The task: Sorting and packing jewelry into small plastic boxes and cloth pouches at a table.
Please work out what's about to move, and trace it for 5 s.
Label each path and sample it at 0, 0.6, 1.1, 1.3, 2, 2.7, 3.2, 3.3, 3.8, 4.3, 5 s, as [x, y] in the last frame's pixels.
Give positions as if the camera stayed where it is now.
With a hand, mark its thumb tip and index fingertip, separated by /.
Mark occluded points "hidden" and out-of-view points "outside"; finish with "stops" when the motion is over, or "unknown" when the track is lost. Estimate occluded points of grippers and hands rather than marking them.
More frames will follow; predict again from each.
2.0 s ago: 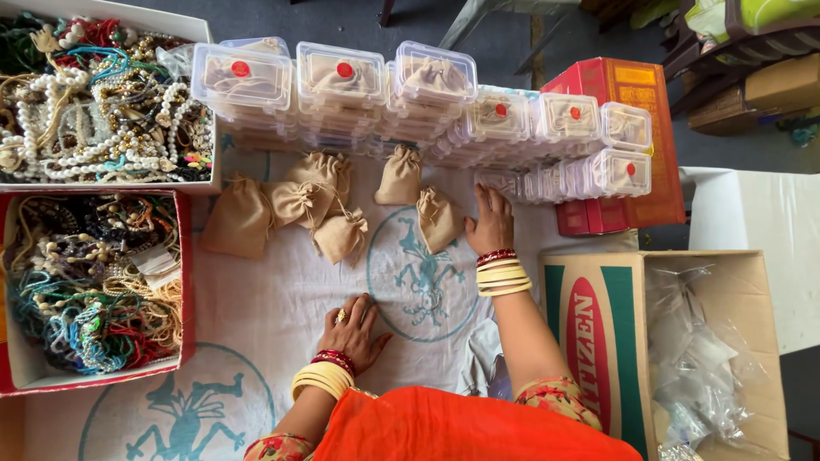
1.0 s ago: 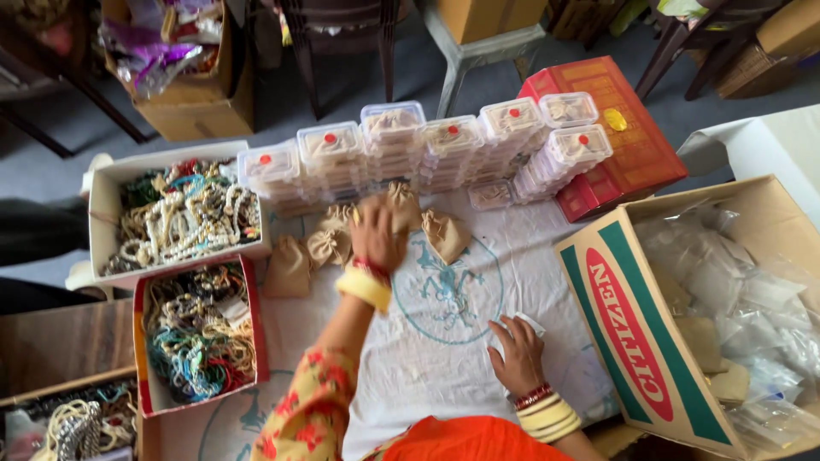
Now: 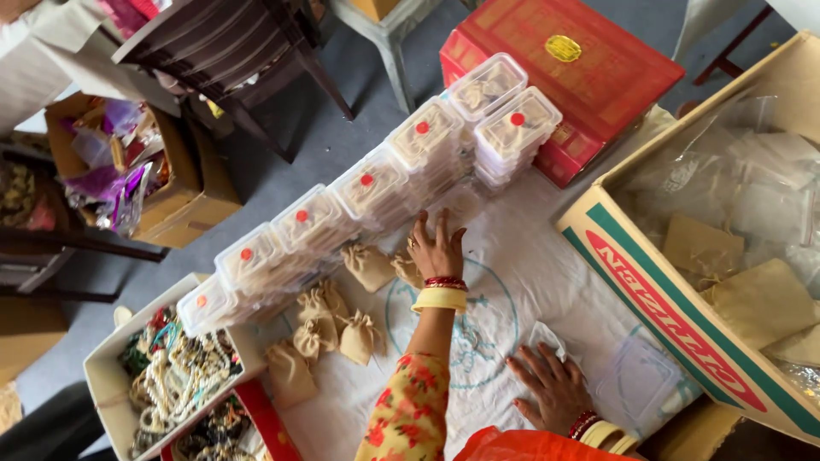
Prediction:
clear plastic box with a pouch inside: [454, 206] [469, 192] [471, 204] stops
clear plastic box with hinged lid: [638, 376] [638, 376] [638, 376] [638, 376] [542, 390] [478, 390] [475, 390] [480, 381] [457, 362] [480, 353] [481, 344]
pale blue wiping cloth: [545, 342] [545, 342] [545, 342] [545, 342] [545, 342] [545, 342] [545, 342] [545, 342] [561, 357] [487, 370] [500, 353]
left hand: [464, 230]/[449, 212] [479, 223]/[465, 199] [455, 337]/[441, 319] [454, 367]/[438, 351] [509, 412]/[511, 390] [436, 388]/[444, 370] [450, 399]/[421, 396] [446, 397]/[435, 392] [485, 406]/[441, 389] [502, 415]/[463, 389] [511, 424]/[458, 379]
right hand: [515, 402]/[511, 359] [518, 407]/[515, 366] [517, 407]/[511, 355] [548, 397]/[549, 354] outside/[565, 364] [543, 430]/[523, 406] [516, 421]/[517, 401] [516, 434]/[505, 403] [559, 351]/[548, 346] [496, 404]/[485, 378] [508, 371]/[497, 362]

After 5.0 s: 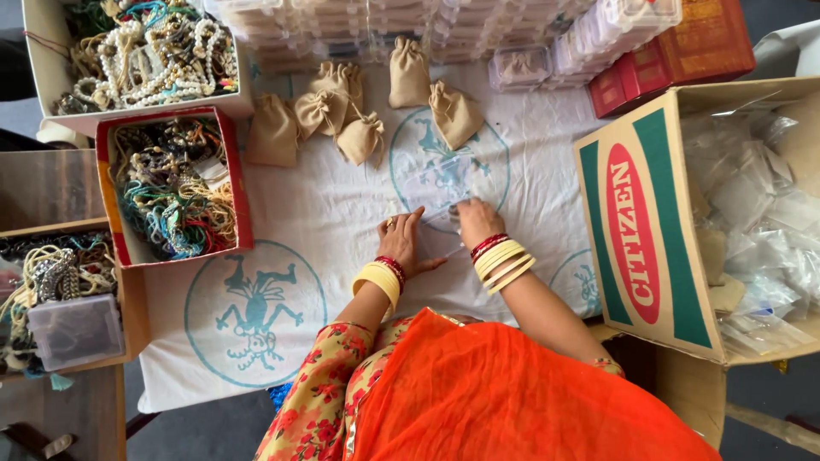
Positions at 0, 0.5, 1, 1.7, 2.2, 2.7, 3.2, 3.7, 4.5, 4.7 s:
clear plastic box with hinged lid: [439, 202] [446, 201] [443, 199] [443, 200] [444, 205] [457, 224] [435, 207] [436, 213] [436, 208] [441, 200]
pale blue wiping cloth: [459, 211] [463, 214] [456, 218] [449, 217] [444, 230] [497, 234] [436, 180] [447, 169] [440, 175] [417, 199]
left hand: [442, 263]/[418, 208] [444, 261]/[424, 205] [445, 261]/[424, 205] [445, 264]/[425, 207] [445, 262]/[424, 208] [439, 270]/[430, 213] [439, 267]/[426, 253] stops
right hand: [459, 226]/[453, 216] [467, 225]/[450, 223] [461, 228]/[451, 225] [456, 223]/[446, 218] [447, 250]/[441, 251] [499, 231]/[495, 234] [432, 199]/[427, 180] [450, 180]/[444, 170] [440, 181]/[436, 169] [423, 201]/[415, 189]

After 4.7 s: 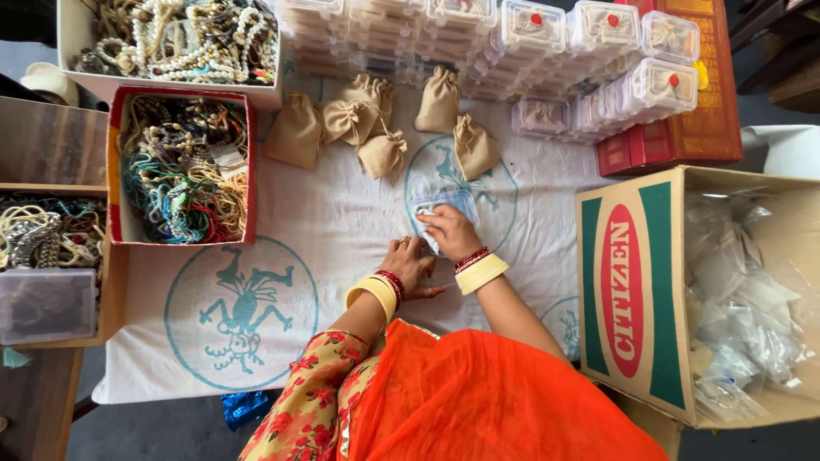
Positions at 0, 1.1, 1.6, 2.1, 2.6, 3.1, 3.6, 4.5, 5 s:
clear plastic box with hinged lid: [446, 228] [449, 240] [445, 238] [463, 249] [448, 223] [442, 223] [439, 222] [437, 222] [444, 220]
pale blue wiping cloth: [427, 224] [463, 199] [457, 224] [503, 236] [477, 236] [469, 202] [460, 192] [442, 209] [449, 209]
left hand: [439, 292]/[425, 275] [441, 297]/[428, 278] [437, 291]/[425, 272] [437, 283]/[434, 268] [413, 215]/[417, 205] [433, 257]/[419, 212] [430, 255]/[421, 215] [423, 252]/[421, 222] [424, 251]/[421, 226]
right hand: [430, 226]/[424, 214] [461, 212]/[458, 203] [464, 237]/[454, 234] [506, 237]/[508, 226] [477, 243]/[479, 230] [465, 210]/[469, 191] [461, 199]/[466, 178] [439, 222]/[450, 197] [446, 221]/[454, 197]

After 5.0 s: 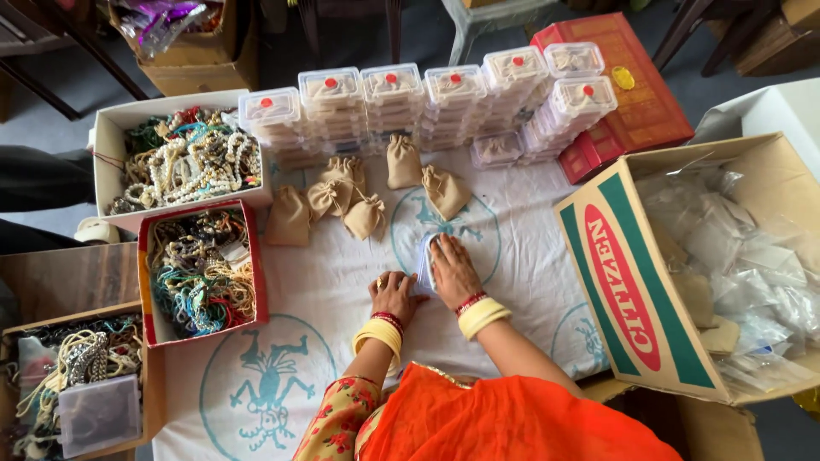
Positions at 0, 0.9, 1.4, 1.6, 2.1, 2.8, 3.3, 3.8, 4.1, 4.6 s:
pale blue wiping cloth: [433, 254] [434, 274] [434, 280] [434, 240] [438, 238] [424, 251] [420, 247] [425, 242] [440, 281] [498, 296]
left hand: [424, 298]/[415, 275] [427, 298]/[419, 277] [426, 299]/[419, 278] [426, 298]/[417, 279] [428, 300]/[420, 281] [423, 300]/[416, 283] [428, 299]/[418, 284] [431, 298]/[419, 286] [428, 302]/[420, 286] [451, 300]/[448, 264]
right hand: [434, 265]/[434, 241] [442, 292]/[430, 274] [444, 296]/[428, 282] [439, 257]/[432, 238] [442, 254]/[437, 233] [429, 273]/[418, 255] [431, 265]/[418, 247] [433, 262]/[425, 242] [454, 302]/[432, 288] [514, 297]/[511, 277]

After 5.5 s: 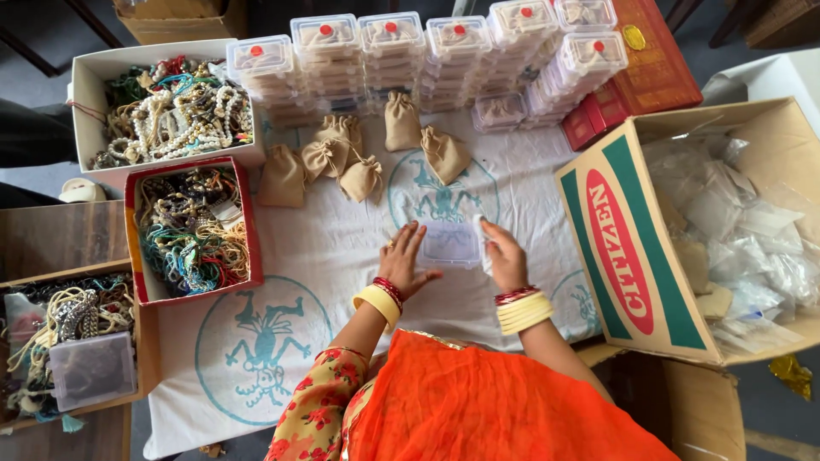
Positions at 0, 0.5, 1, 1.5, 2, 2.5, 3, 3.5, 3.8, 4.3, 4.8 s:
clear plastic box with hinged lid: [450, 245] [448, 245] [445, 247] [448, 245] [446, 248] [432, 250] [446, 243] [448, 244] [453, 258] [456, 240] [446, 233]
pale blue wiping cloth: [483, 241] [432, 247] [459, 225] [459, 256] [527, 250] [424, 231] [477, 257] [460, 235] [475, 237] [473, 284] [524, 261]
left hand: [441, 274]/[421, 225] [439, 284]/[417, 223] [439, 285]/[428, 231] [435, 282]/[426, 232] [438, 283]/[421, 229] [433, 284]/[410, 226] [436, 277]/[426, 233] [438, 298]/[457, 240] [445, 287]/[448, 226] [458, 268]/[437, 213] [432, 262]/[433, 220]
right hand: [489, 242]/[486, 222] [450, 271]/[424, 259] [475, 245]/[458, 226] [469, 278]/[448, 275] [541, 255]/[541, 232] [424, 238]/[417, 225] [475, 255]/[481, 239] [454, 246]/[450, 228] [468, 240]/[467, 225] [468, 279]/[469, 264] [457, 263]/[466, 239]

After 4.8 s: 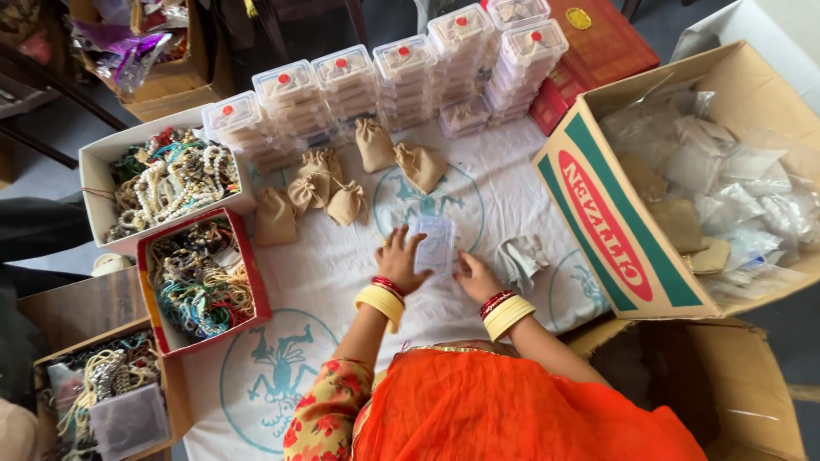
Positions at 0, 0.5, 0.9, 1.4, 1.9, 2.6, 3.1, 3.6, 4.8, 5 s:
clear plastic box with hinged lid: [433, 246] [430, 255] [420, 247] [420, 247] [420, 247] [420, 247] [420, 247] [425, 254] [430, 264] [429, 265]
beige drawstring pouch: [345, 202] [345, 202] [345, 202] [327, 189] [421, 241] [460, 245] [440, 254] [431, 266] stops
left hand: [430, 275]/[423, 235] [423, 257]/[422, 244] [384, 218]/[358, 199] [329, 201]/[326, 199] [402, 240]/[409, 233] [436, 278]/[430, 274] [426, 295]/[421, 285] [425, 294]/[411, 281] [431, 306]/[423, 272] [429, 303]/[423, 275]
right hand: [457, 271]/[461, 246] [449, 284]/[435, 262] [442, 287]/[438, 278] [443, 292]/[437, 278] [444, 258]/[461, 222] [470, 238]/[461, 226] [432, 244]/[430, 237] [448, 261]/[436, 255] [462, 289]/[452, 267] [460, 284]/[452, 268]

